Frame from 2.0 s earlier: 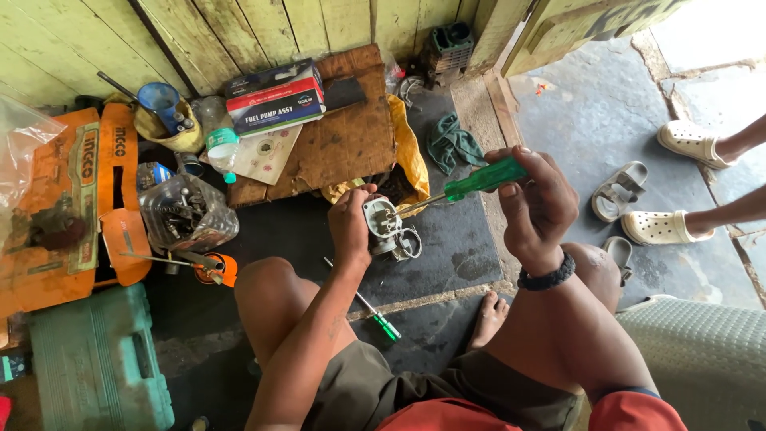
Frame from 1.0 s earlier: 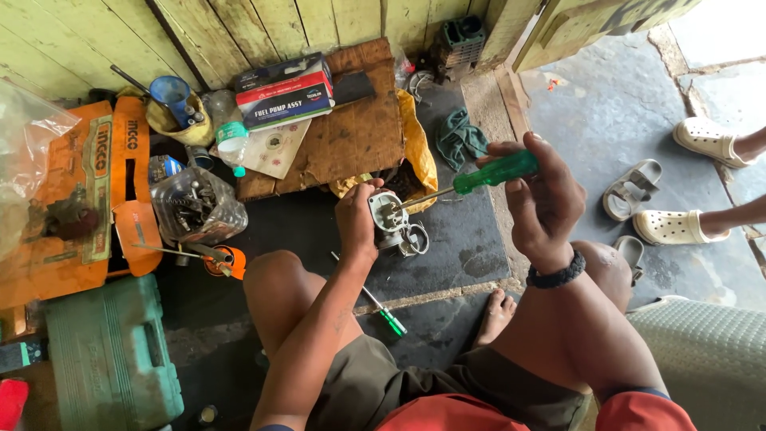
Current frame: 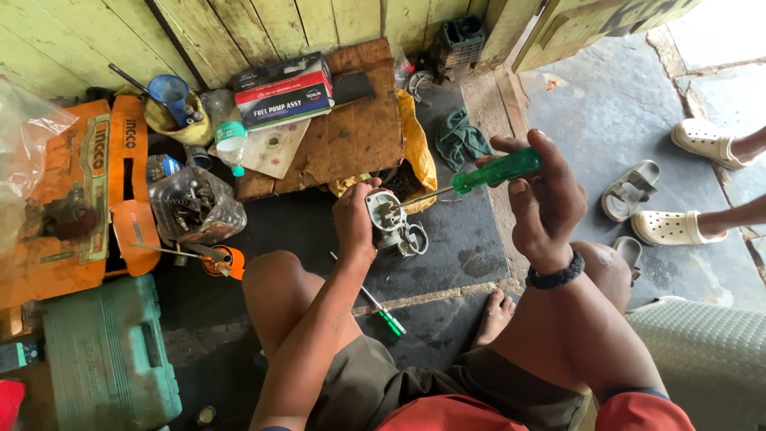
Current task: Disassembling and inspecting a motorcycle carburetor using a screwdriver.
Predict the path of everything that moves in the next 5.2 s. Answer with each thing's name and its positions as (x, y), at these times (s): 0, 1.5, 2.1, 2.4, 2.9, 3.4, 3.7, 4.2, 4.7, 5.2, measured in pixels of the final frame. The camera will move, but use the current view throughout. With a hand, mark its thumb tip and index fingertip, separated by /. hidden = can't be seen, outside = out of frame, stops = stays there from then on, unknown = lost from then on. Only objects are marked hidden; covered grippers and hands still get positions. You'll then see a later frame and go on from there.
right hand: (515, 180)/(535, 131) (513, 182)/(529, 138) (503, 186)/(528, 144) (506, 180)/(534, 135) (503, 176)/(532, 137) (505, 179)/(531, 148) (519, 178)/(530, 138) (511, 182)/(526, 144) stops

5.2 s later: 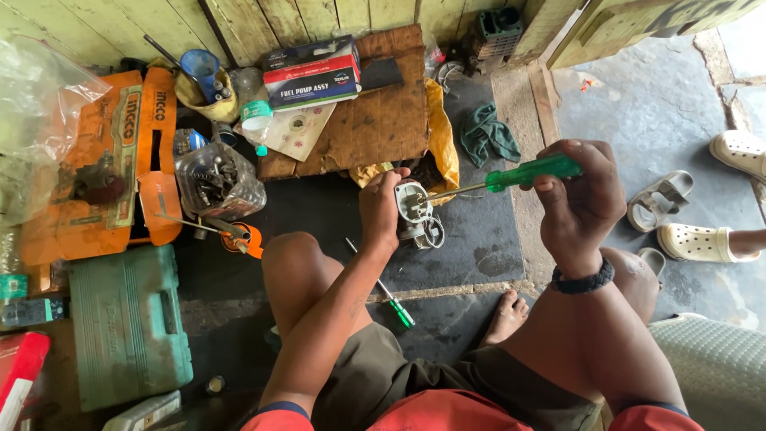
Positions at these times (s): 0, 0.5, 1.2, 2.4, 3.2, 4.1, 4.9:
right hand: (542, 181)/(567, 143) (553, 174)/(572, 135) (547, 175)/(566, 139) (534, 181)/(561, 148) (536, 183)/(566, 143) (546, 172)/(581, 136) (559, 177)/(580, 154)

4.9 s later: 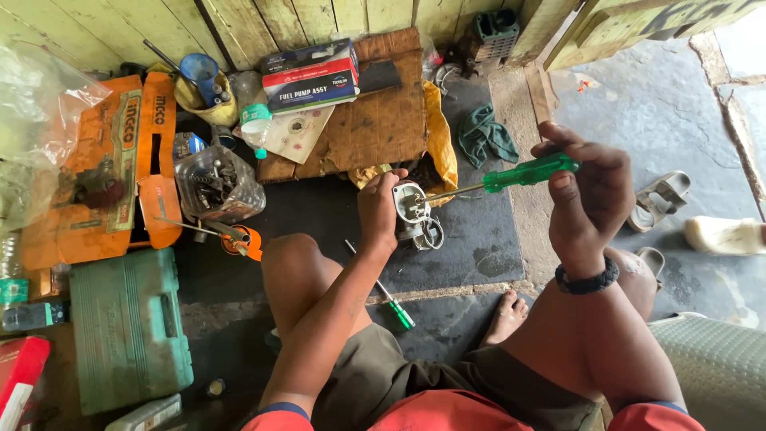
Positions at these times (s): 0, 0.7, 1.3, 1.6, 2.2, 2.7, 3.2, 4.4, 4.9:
large green-handled screwdriver: (497, 182) (500, 182) (496, 177) (498, 176) (495, 175) (478, 143) (479, 146) (491, 152) (490, 154)
right hand: (556, 176)/(577, 152) (547, 170)/(556, 164) (547, 176)/(577, 151) (549, 170)/(573, 139) (560, 170)/(572, 136) (509, 115)/(527, 85) (498, 131)/(540, 94) (512, 141)/(562, 108) (510, 143)/(558, 110)

